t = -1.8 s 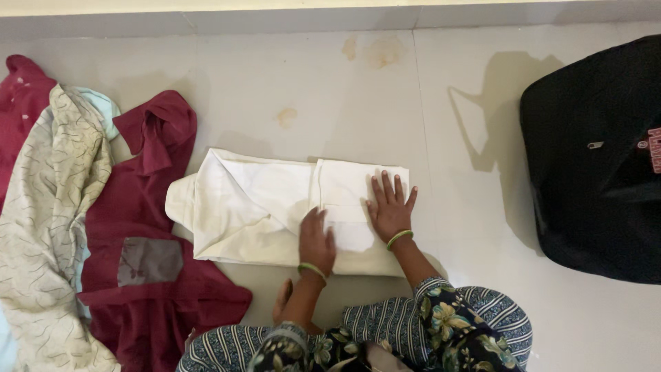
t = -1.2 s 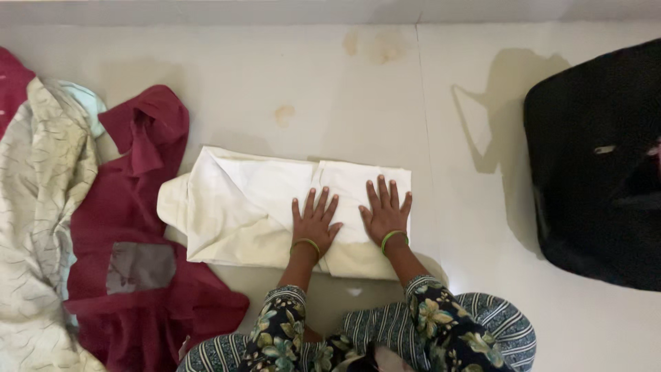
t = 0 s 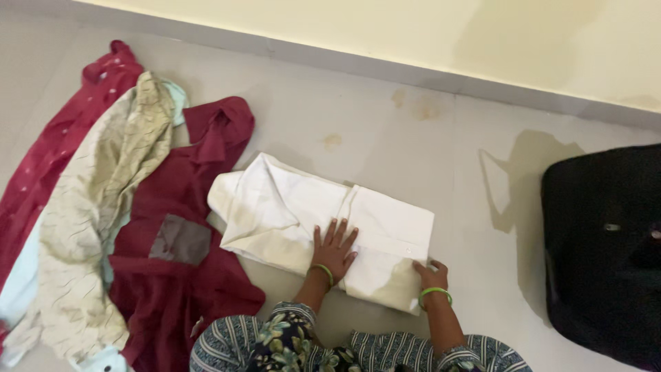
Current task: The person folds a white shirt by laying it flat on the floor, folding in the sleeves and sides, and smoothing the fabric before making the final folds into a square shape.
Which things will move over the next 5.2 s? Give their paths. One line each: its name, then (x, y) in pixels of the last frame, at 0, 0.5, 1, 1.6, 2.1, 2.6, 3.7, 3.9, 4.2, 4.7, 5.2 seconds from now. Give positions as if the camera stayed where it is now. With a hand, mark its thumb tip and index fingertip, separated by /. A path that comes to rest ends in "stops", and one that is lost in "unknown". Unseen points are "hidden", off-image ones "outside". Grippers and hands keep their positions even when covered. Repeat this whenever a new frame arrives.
white collared shirt: (325, 232) (344, 236) (328, 231) (330, 233) (324, 237) (344, 247) (363, 246) stops
left hand: (355, 253)/(355, 229) (370, 260)/(369, 237) (366, 259)/(372, 244) (355, 263)/(358, 251) (345, 292)/(339, 276) (322, 275)/(311, 272) (318, 223)/(313, 226) (317, 218)/(312, 217) (322, 217)/(314, 215) (326, 219)/(319, 209) (354, 237)/(353, 211)
right hand: (415, 262)/(433, 261) (421, 258)/(428, 252) (325, 227)/(338, 216) (318, 227)/(318, 207) (367, 213)/(377, 201) (401, 262)/(409, 258) (408, 234)/(411, 234) (410, 232)/(414, 230) (410, 227)/(420, 219) (419, 233)/(425, 217) (379, 237)/(392, 212)

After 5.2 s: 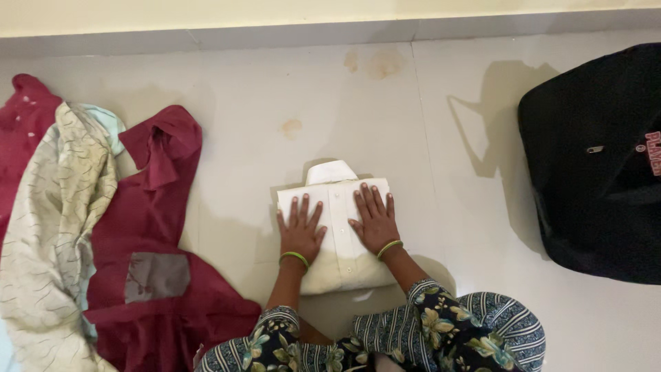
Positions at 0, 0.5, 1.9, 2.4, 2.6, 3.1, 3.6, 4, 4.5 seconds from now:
white collared shirt: (336, 231) (338, 226) (333, 234) (337, 227) (335, 223) (321, 231) (306, 186) (337, 205) (332, 214)
left hand: (326, 227)/(318, 201) (295, 210)/(272, 191) (208, 250)/(186, 240) outside/(188, 371) outside/(191, 371) outside/(198, 371) (222, 368)/(206, 355) (222, 351)/(209, 341) (216, 370)/(205, 358)
right hand: (351, 220)/(358, 191) (373, 206)/(385, 182) (338, 304)/(316, 267) (344, 284)/(317, 260) (343, 271)/(320, 252) (323, 254)/(316, 227) (331, 212)/(319, 191) (366, 241)/(367, 233) (350, 266)/(349, 256)

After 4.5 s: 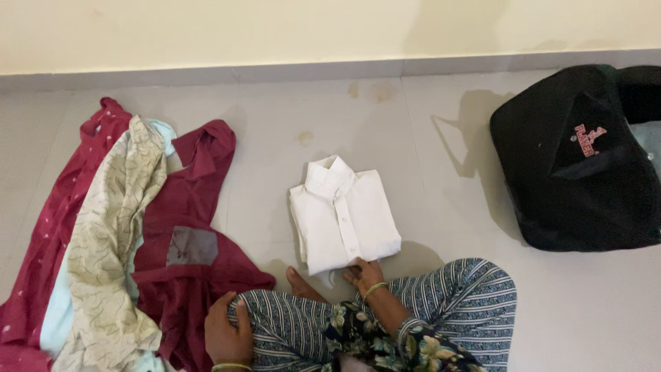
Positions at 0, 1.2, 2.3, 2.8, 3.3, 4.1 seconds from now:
left hand: (240, 302)/(232, 294) (245, 345)/(234, 335) (427, 287)/(404, 258) (354, 235)/(346, 227) (292, 228)/(288, 227) (307, 245)/(301, 246)
right hand: (357, 259)/(356, 253) (387, 266)/(400, 240) (377, 329)/(380, 319) (377, 325)/(382, 316) (390, 257)/(392, 243) (389, 243)/(396, 231)

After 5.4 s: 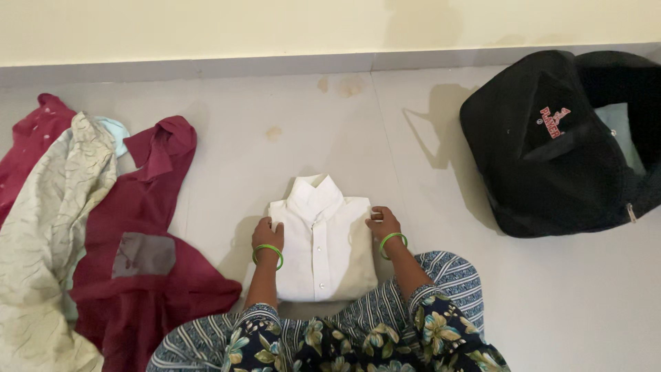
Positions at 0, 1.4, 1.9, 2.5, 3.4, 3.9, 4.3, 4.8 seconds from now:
white collared shirt: (321, 245) (320, 244) (320, 243) (321, 248) (320, 264) stops
left hand: (281, 224)/(269, 220) (299, 225)/(295, 221) (307, 243)/(299, 225) (322, 276)/(310, 250) (310, 258)/(315, 239) (312, 249)/(309, 244) (312, 243)/(313, 238) (314, 242)/(312, 238)
right hand: (367, 222)/(374, 210) (353, 219)/(350, 203) (329, 243)/(333, 215) (332, 278)/(334, 241) (322, 267)/(314, 255) (328, 254)/(332, 247) (333, 250)/(329, 241) (335, 249)/(335, 247)

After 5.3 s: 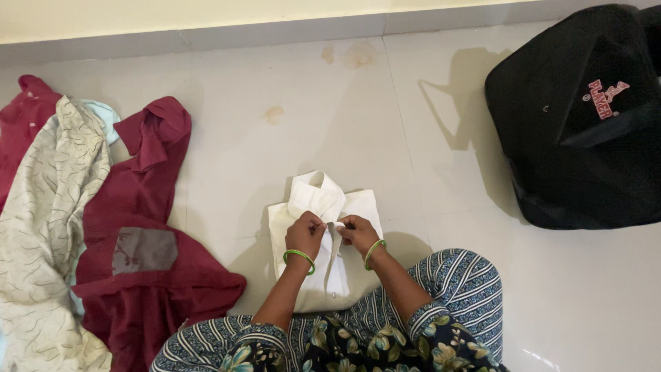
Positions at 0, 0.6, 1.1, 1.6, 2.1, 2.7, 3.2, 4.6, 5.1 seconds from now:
right hand: (338, 227)/(340, 228) (349, 221)/(346, 223) (355, 223)/(352, 222) (348, 222)/(349, 223) (335, 231)/(339, 229) (332, 233)/(334, 230) (333, 231)/(335, 229) (334, 233)/(332, 229) (331, 234)/(330, 227)

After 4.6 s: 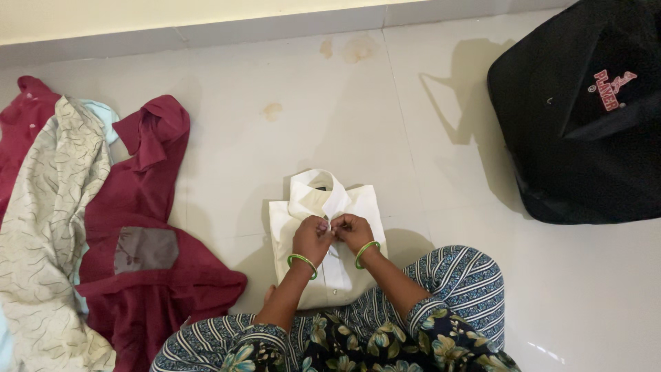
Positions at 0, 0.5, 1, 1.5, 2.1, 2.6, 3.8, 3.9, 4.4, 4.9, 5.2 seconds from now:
left hand: (330, 232)/(324, 226) (321, 226)/(319, 221) (323, 228)/(320, 225) (321, 228)/(321, 227) (324, 227)/(319, 226) (319, 228)/(316, 223) (321, 218)/(318, 205) (327, 213)/(322, 194) (323, 198)/(311, 204) (297, 222)/(275, 201) (295, 219)/(293, 208)
right hand: (335, 230)/(333, 226) (332, 231)/(330, 224) (329, 231)/(330, 225) (329, 233)/(330, 227) (326, 228)/(333, 225) (326, 229)/(334, 226) (346, 209)/(344, 196) (348, 210)/(341, 194) (352, 215)/(341, 186) (351, 206)/(350, 196) (359, 211)/(352, 189)

